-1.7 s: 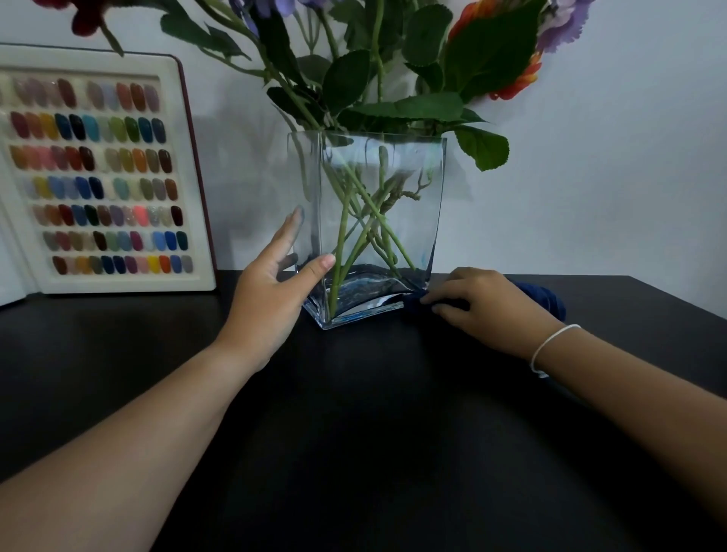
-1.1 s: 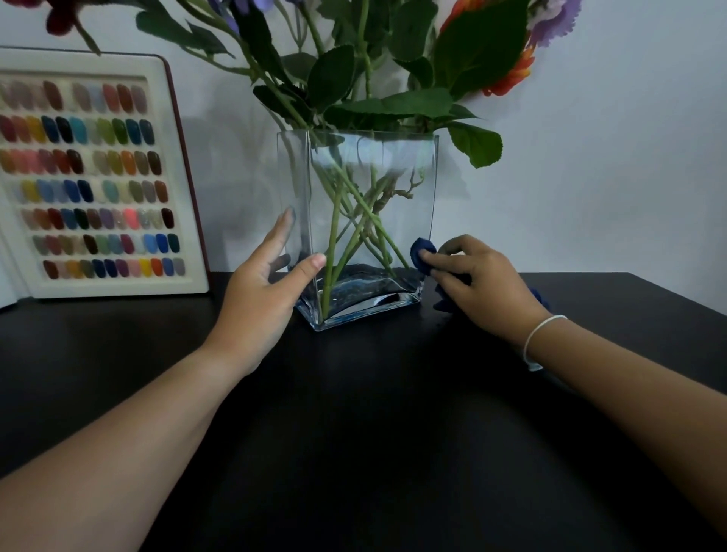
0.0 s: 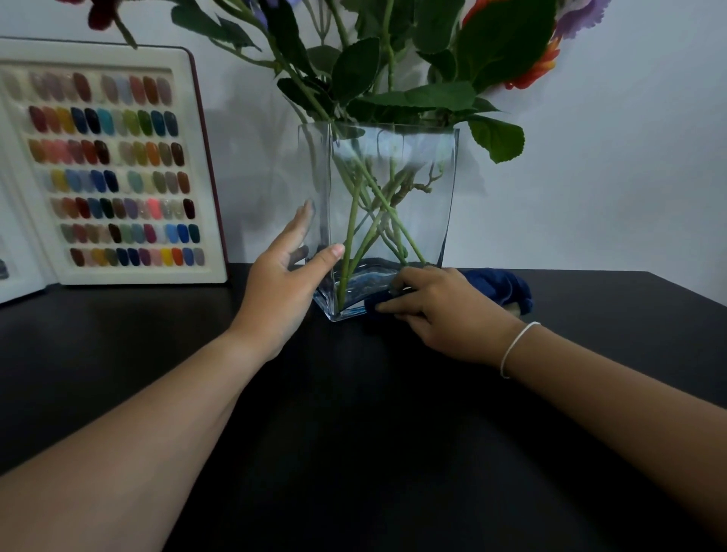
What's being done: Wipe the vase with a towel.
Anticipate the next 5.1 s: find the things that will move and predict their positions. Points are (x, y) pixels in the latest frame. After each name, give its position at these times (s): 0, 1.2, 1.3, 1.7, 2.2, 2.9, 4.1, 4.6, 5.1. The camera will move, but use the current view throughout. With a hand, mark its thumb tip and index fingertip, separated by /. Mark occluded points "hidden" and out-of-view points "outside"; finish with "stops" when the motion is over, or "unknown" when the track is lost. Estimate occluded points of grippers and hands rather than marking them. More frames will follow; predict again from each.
dark blue towel: (491, 288) (381, 259) (381, 223) (472, 286) (361, 258) (376, 270) (413, 238) (403, 300) (433, 291)
right hand: (390, 305)/(364, 297) (407, 265)/(380, 258) (407, 233)/(380, 217) (378, 306)/(348, 303) (386, 269)/(359, 256) (401, 281)/(377, 273) (425, 263)/(412, 233) (416, 305)/(394, 296) (444, 299)/(422, 289)

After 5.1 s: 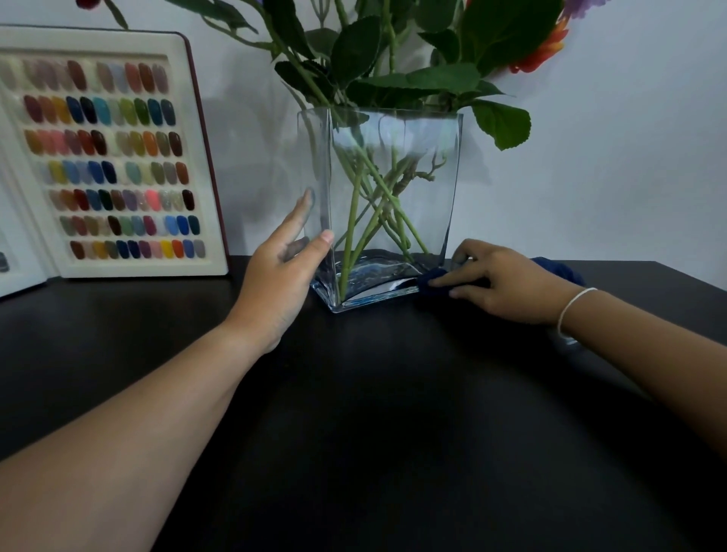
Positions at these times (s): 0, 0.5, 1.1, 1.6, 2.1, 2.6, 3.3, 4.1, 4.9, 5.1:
dark blue towel: (436, 282) (408, 290) (491, 217) (535, 275) (481, 282) (527, 279) (435, 275) (381, 284) (355, 298) (363, 300)
left hand: (331, 229)/(312, 184) (327, 232)/(309, 188) (327, 230)/(311, 184) (327, 229)/(309, 184) (330, 227)/(311, 184) (346, 239)/(312, 185) (331, 235)/(313, 183) stops
right hand: (447, 290)/(425, 280) (419, 295)/(399, 285) (479, 159)/(471, 132) (435, 288)/(416, 279) (372, 302)/(352, 290) (423, 289)/(402, 285) (444, 281)/(424, 273) (365, 297)/(350, 280) (357, 297)/(326, 291) (361, 298)/(331, 294)

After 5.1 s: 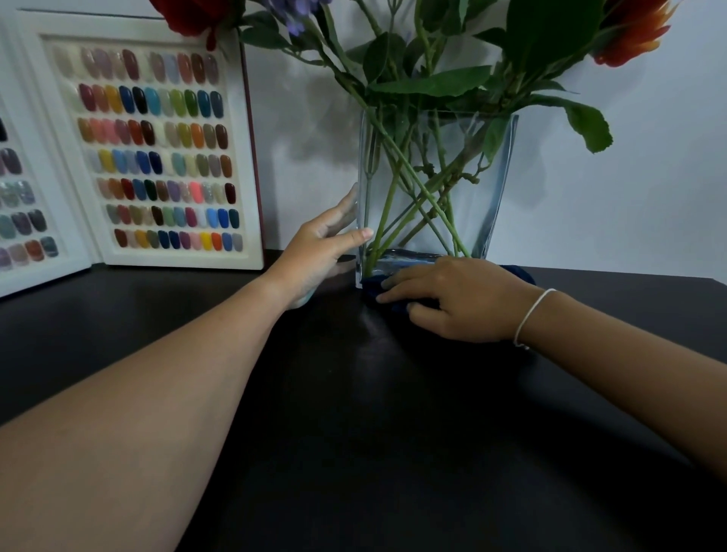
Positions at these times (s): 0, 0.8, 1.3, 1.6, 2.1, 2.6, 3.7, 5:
dark blue towel: (403, 305) (458, 305) (391, 296) (432, 298) (398, 298) (509, 305) hidden hidden
rectangular glass vase with flowers: (431, 199) (429, 200) (432, 198) (432, 200) (429, 200) (428, 200) (543, 149) (543, 149)
left hand: (368, 233)/(359, 188) (369, 233)/(362, 188) (371, 231)/(363, 189) (370, 232)/(362, 189) (368, 230)/(362, 188) (366, 232)/(361, 188) outside unknown
right hand: (401, 303)/(370, 296) (436, 314)/(409, 277) (376, 301)/(359, 279) (418, 302)/(396, 291) (392, 293)/(373, 283) (508, 299)/(484, 294) unknown

